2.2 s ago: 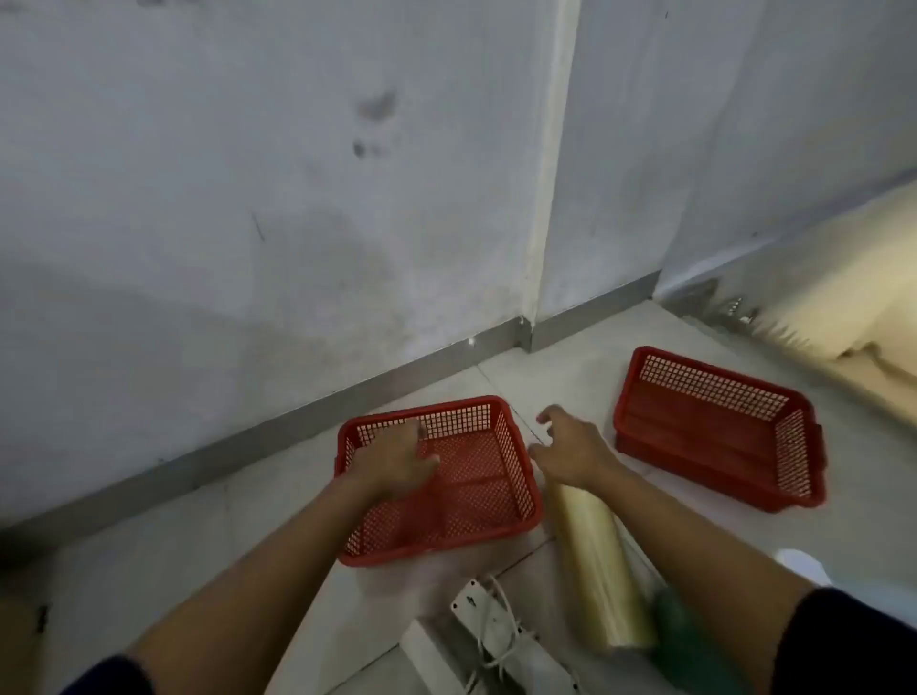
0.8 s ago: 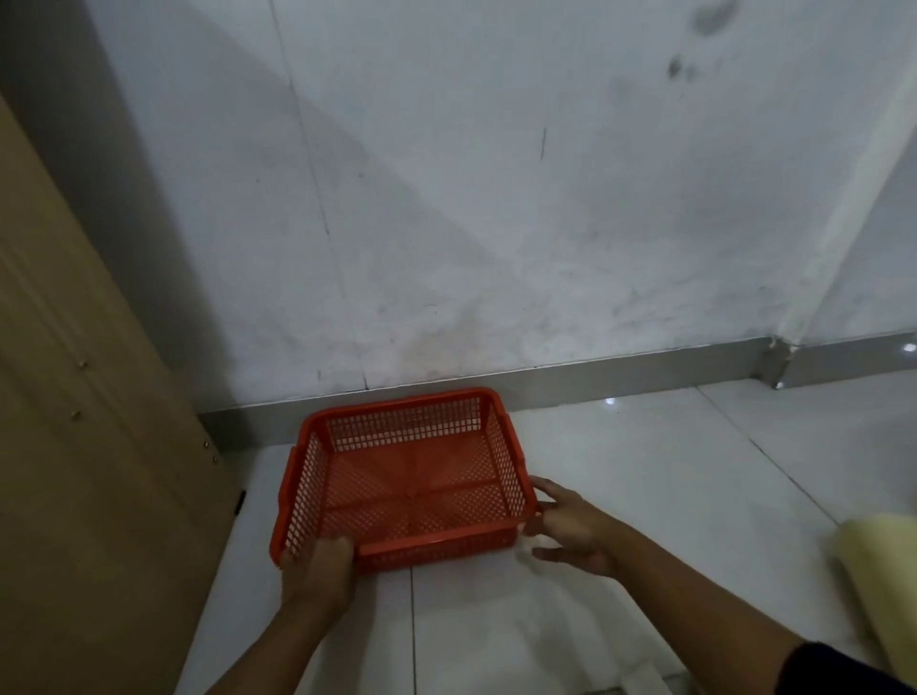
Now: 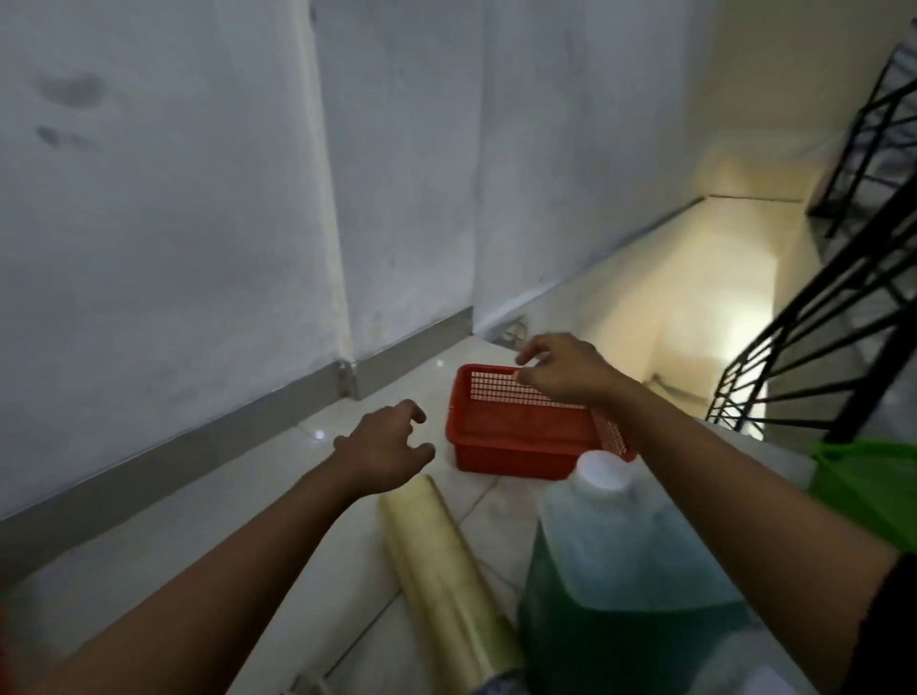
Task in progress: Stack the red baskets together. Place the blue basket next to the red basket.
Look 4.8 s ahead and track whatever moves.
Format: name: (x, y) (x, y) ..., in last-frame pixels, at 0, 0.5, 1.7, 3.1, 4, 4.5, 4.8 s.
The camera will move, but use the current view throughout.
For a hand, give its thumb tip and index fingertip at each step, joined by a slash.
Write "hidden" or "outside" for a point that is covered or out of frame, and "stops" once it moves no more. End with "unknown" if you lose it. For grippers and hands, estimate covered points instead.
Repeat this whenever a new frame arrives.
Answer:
red plastic basket: (533, 423) (528, 424) (428, 321) outside hidden hidden hidden
left hand: (437, 444)/(423, 416) (538, 471)/(528, 446) (401, 358)/(393, 311) outside (340, 448)/(335, 422) outside outside
right hand: (513, 374)/(511, 363) (646, 452)/(633, 426) (558, 317)/(554, 307) outside (342, 414)/(332, 351) (874, 495)/(877, 485) outside

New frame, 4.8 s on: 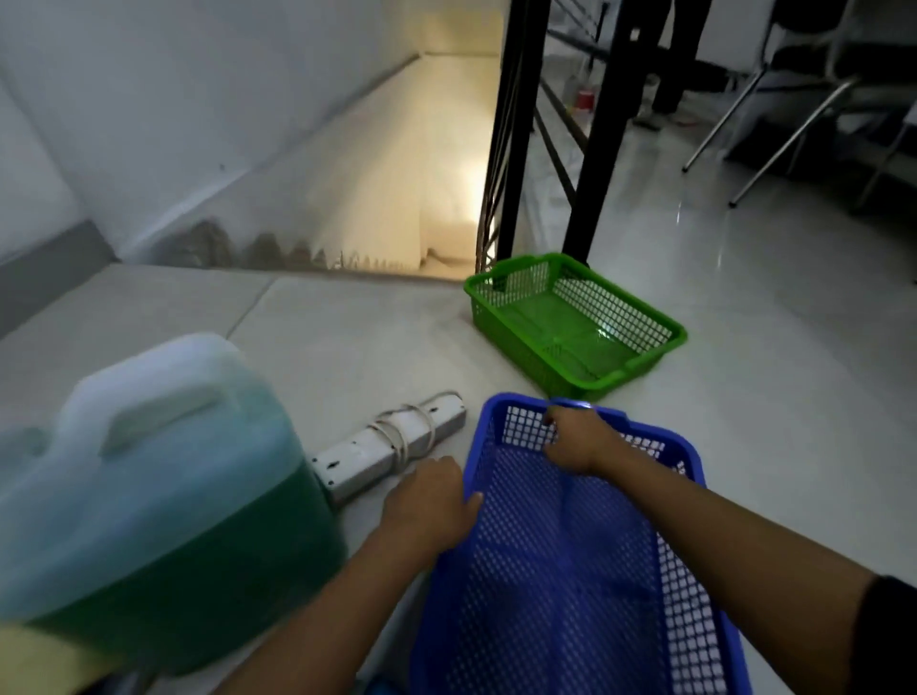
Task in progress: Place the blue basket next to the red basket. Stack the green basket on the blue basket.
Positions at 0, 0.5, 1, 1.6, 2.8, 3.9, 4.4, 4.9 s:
blue plastic basket: (580, 559) (567, 470) (280, 179) hidden outside outside stops
left hand: (484, 488)/(456, 486) (464, 418)/(448, 414) (221, 214)/(188, 210) unknown
right hand: (543, 449)/(544, 426) (535, 423)/(542, 392) (471, 262)/(494, 203) outside outside outside (408, 323)/(413, 302) (532, 384)/(539, 331)

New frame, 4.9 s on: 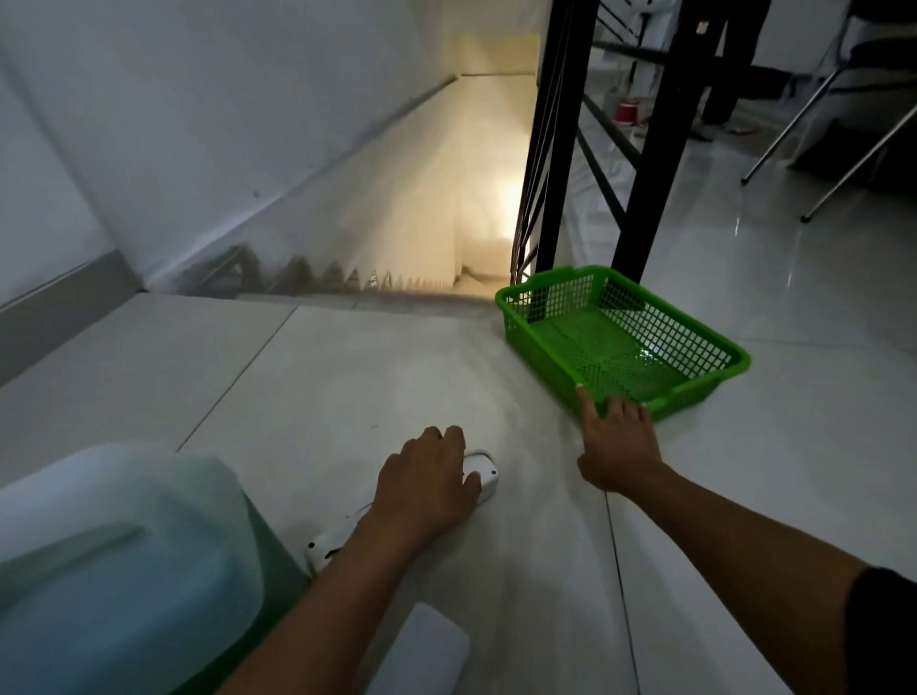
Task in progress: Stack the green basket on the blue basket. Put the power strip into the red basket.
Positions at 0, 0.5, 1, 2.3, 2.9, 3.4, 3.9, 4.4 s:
green plastic basket: (619, 344) (613, 374) (265, 56) outside outside stops
left hand: (479, 468)/(460, 446) (499, 464)/(481, 437) (169, 266)/(217, 155) outside outside outside unknown
right hand: (580, 450)/(588, 383) (573, 436)/(567, 422) (372, 309)/(343, 258) outside outside outside unknown

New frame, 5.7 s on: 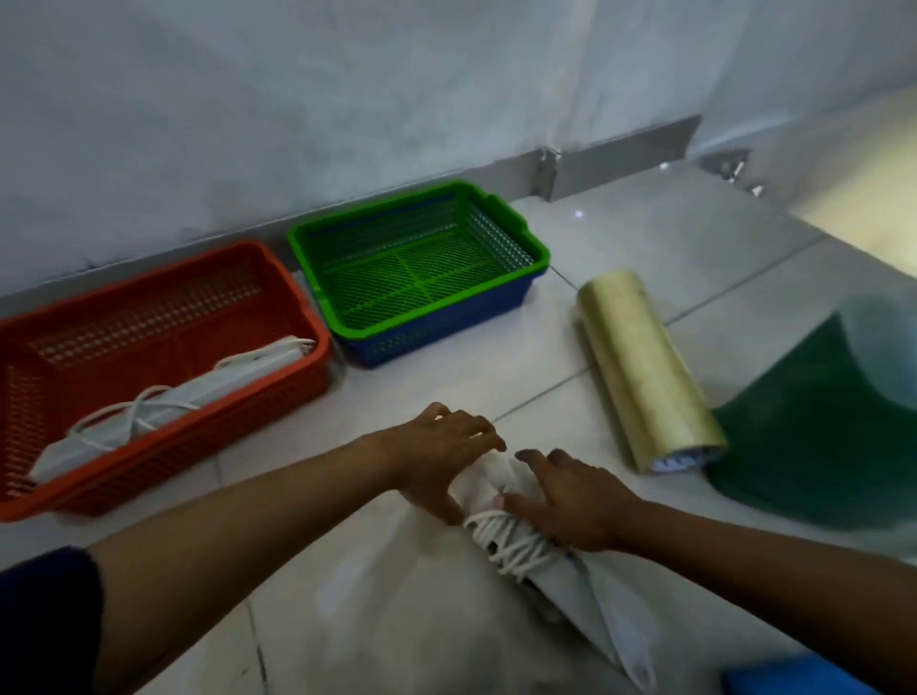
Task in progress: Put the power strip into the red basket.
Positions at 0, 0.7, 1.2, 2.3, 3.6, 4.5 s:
white power strip with red switch and coiled cord: (523, 545) (469, 432) (233, 303) (139, 348) hidden hidden
left hand: (468, 513)/(505, 439) (447, 452)/(451, 394) (234, 341)/(194, 271) (255, 323)/(208, 287) outside outside
right hand: (494, 498)/(514, 453) (497, 472)/(472, 390) (325, 299)/(318, 249) (293, 370)/(289, 345) outside outside

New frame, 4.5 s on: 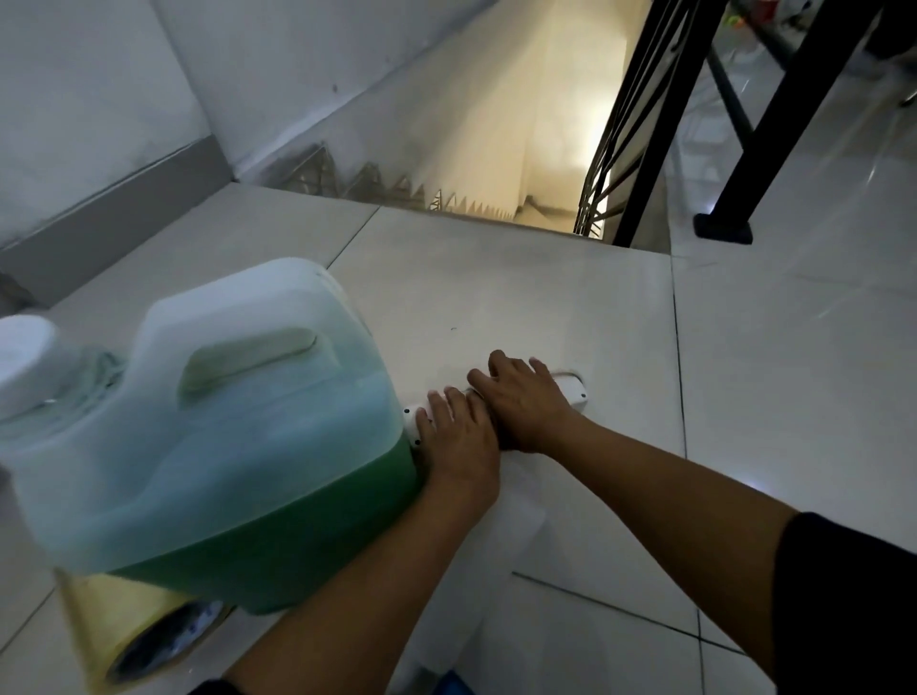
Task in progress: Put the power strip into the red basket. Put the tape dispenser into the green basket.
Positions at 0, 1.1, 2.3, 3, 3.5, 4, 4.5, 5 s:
white power strip with cord around its middle: (494, 408) outside outside outside stops
blue tape dispenser: (451, 685) (451, 685) (451, 685) (451, 685) (451, 685) (451, 685) outside outside
right hand: (488, 431)/(475, 376) outside outside outside outside outside outside outside

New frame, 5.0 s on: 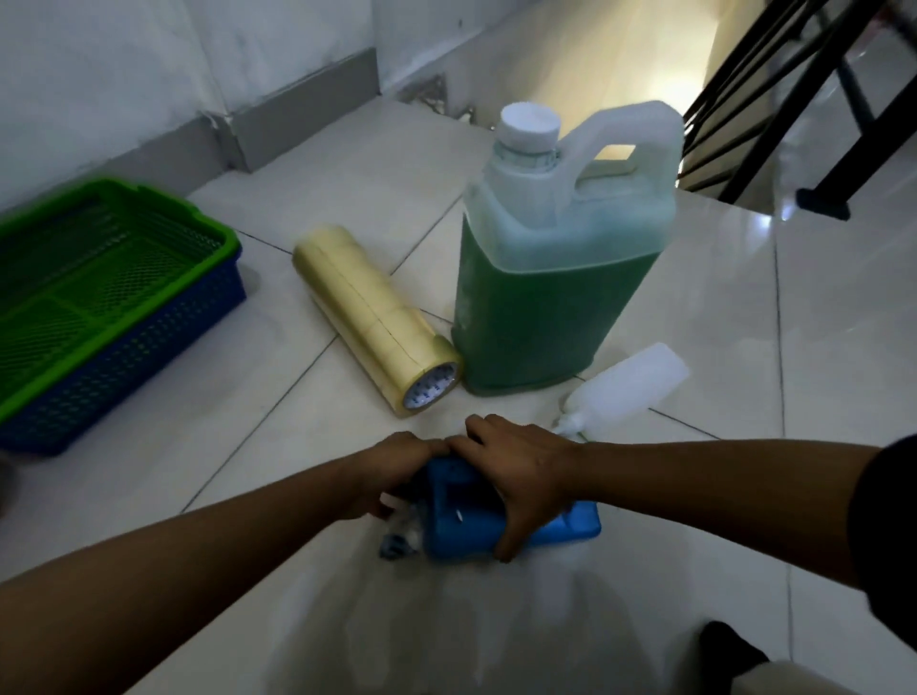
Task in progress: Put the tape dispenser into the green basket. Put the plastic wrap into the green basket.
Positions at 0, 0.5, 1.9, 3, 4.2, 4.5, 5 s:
blue tape dispenser: (494, 513) (214, 383) (5, 335) (0, 310) stops
yellowish roll of plastic wrap: (377, 320) (377, 320) (377, 320) (384, 323) (38, 214) outside (15, 275)
left hand: (451, 446)/(440, 461) (202, 347)/(220, 361) (11, 348)/outside (264, 319)/(249, 301) outside outside outside
right hand: (494, 553)/(449, 450) (248, 432)/(158, 311) (71, 337)/(71, 325) (328, 334)/(373, 248) (105, 295)/(2, 157) (97, 237)/(33, 133) (94, 243)/(91, 206)

